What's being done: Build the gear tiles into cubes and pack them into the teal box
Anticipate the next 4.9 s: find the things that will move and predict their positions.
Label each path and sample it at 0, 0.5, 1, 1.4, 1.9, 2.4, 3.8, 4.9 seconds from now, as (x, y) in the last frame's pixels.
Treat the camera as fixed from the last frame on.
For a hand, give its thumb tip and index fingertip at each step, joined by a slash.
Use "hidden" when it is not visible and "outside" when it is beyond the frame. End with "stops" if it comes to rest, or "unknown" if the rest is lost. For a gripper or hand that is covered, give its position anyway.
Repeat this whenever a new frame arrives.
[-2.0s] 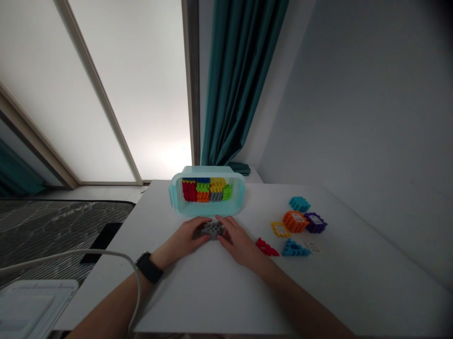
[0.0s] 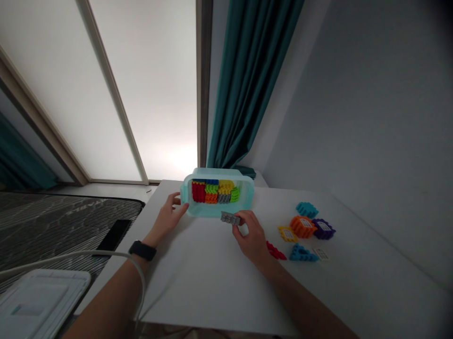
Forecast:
gray gear tile stack: (231, 218) (220, 187) (212, 174) (212, 175) (210, 173) (209, 175) (210, 180) (210, 180)
left hand: (186, 204)/(182, 196) (192, 203)/(190, 198) (190, 201)/(191, 196) (190, 201)/(190, 195) (190, 201)/(191, 194) (189, 201)/(190, 193) (189, 199)/(187, 191) (188, 194)/(185, 189)
right hand: (237, 225)/(234, 217) (227, 194)/(223, 186) (219, 179)/(214, 172) (219, 181)/(216, 171) (214, 176)/(215, 173) (215, 176)/(216, 171) (227, 211)/(219, 206) (236, 207)/(229, 203)

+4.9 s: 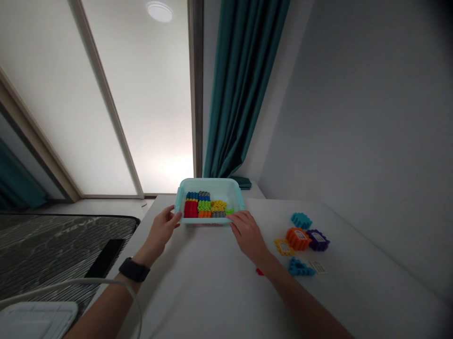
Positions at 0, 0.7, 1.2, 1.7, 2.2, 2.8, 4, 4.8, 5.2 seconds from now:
teal plastic box: (210, 202) (208, 202) (208, 202) (208, 202) (208, 202) (208, 202) (211, 199) (214, 208) (215, 213)
orange gear tile stack: (298, 242) (298, 242) (298, 242) (298, 242) (298, 242) (299, 238) (238, 187) (234, 184) (233, 185)
orange gear tile stack with white window: (299, 235) (299, 235) (299, 235) (299, 235) (299, 235) (300, 233) (237, 193) (230, 190) (230, 190)
left hand: (183, 212)/(181, 206) (182, 201)/(179, 200) (240, 245)/(243, 243) (280, 280)/(280, 264) (304, 249)/(295, 220) (301, 245)/(301, 224) (207, 194)/(211, 195) (228, 219)/(235, 221) (198, 199)/(211, 192)
right hand: (232, 222)/(224, 219) (231, 214)/(223, 207) (272, 235)/(263, 232) (317, 270)/(309, 266) (337, 254)/(328, 241) (339, 252)/(332, 240) (238, 191)/(237, 182) (230, 194)/(229, 180) (229, 195)/(228, 180)

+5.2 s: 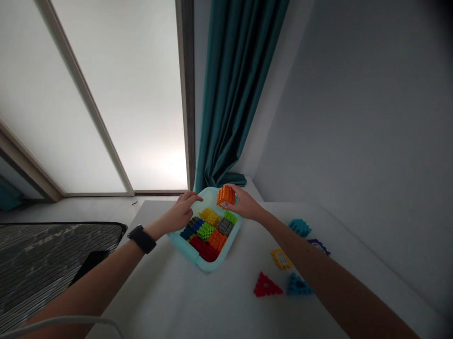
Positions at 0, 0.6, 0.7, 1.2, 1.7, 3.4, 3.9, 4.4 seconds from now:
orange gear tile stack: (228, 193) (226, 193) (228, 193) (237, 194) (246, 194) (242, 196) stops
orange gear tile stack with white window: (224, 200) (222, 200) (225, 200) (235, 200) (244, 201) (240, 203) stops
left hand: (188, 212)/(203, 203) (201, 216)/(208, 215) (203, 217)/(208, 218) (205, 217)/(202, 224) (212, 208)/(214, 208) (210, 216)/(212, 220) (213, 220)/(215, 225) (213, 226)/(215, 224)
right hand: (224, 205)/(222, 187) (224, 205)/(222, 187) (225, 204)/(224, 186) (235, 202)/(236, 186) (245, 202)/(247, 188) (241, 204)/(243, 192) stops

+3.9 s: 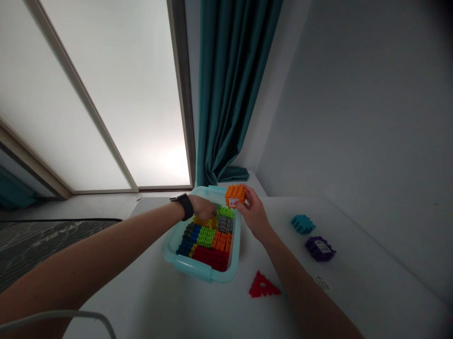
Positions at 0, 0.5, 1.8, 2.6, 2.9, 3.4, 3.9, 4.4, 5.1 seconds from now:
orange gear tile stack: (236, 192) (235, 193) (234, 193) (210, 231) (211, 198) (204, 201) (199, 198) (189, 203) (195, 201)
orange gear tile stack with white window: (234, 200) (234, 200) (233, 200) (210, 237) (212, 204) (207, 204) (202, 203) (198, 206) (183, 196)
left hand: (209, 217)/(211, 222) (207, 224)/(211, 222) (214, 230)/(215, 220) (192, 227)/(197, 226) (188, 208)/(195, 202) (193, 220)/(199, 221) (191, 205)/(198, 195) (194, 205)/(206, 196) unknown
right hand: (235, 202)/(238, 187) (235, 202)/(238, 186) (234, 202)/(238, 185) (223, 247)/(205, 233) (217, 213)/(208, 202) (217, 205)/(205, 202) (205, 206)/(203, 196) (209, 214)/(199, 193) (206, 205)/(206, 187)

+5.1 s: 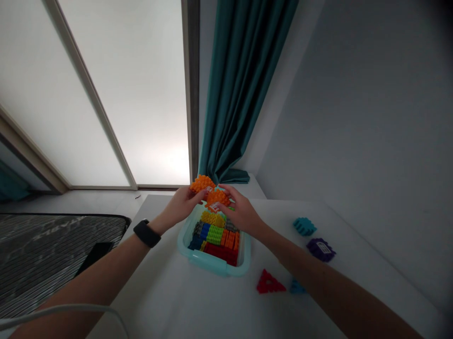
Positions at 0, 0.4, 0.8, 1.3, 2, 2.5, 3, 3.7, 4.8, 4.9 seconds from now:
orange gear tile stack: (218, 199) (211, 198) (207, 205) (209, 208) (209, 208) (209, 208) (209, 208) (209, 208) hidden hidden
orange gear tile stack with white window: (197, 195) (190, 190) (190, 191) (188, 190) (189, 191) (190, 192) (200, 203) (217, 202) (212, 214) (213, 213)
right hand: (219, 204)/(218, 187) (216, 204)/(213, 199) (210, 209)/(212, 205) (218, 200)/(214, 202) (230, 208)/(226, 208) (228, 202)/(223, 203) (205, 208)/(200, 199) (219, 203)/(219, 201) (211, 211)/(205, 206) (211, 211)/(206, 206)

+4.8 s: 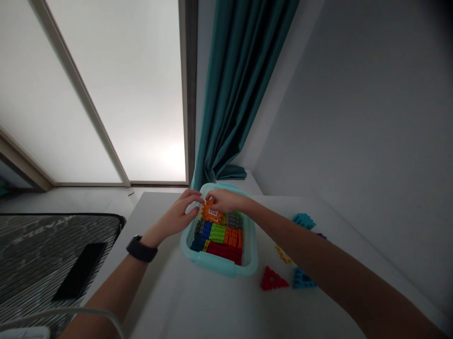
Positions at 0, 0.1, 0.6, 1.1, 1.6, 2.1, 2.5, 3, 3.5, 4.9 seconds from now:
teal gear tile stack: (304, 220) (304, 220) (304, 220) (304, 220) (304, 220) (304, 220) (307, 226) (299, 220) (289, 208) (211, 231)
left hand: (199, 208)/(207, 206) (199, 208)/(207, 205) (199, 207)/(207, 205) (206, 207)/(210, 204) (269, 215)/(272, 212) (296, 221)/(321, 218) (300, 228)/(320, 228) (294, 225)/(310, 217) (288, 215)/(304, 201) (206, 211)/(211, 202)
right hand: (212, 208)/(205, 203) (212, 208)/(207, 203) (208, 214)/(211, 206) (251, 206)/(243, 205) (324, 216)/(314, 213) (346, 231)/(339, 220) (349, 233)/(347, 223) (357, 233)/(351, 221) (305, 214)/(298, 204) (213, 232)/(214, 227)

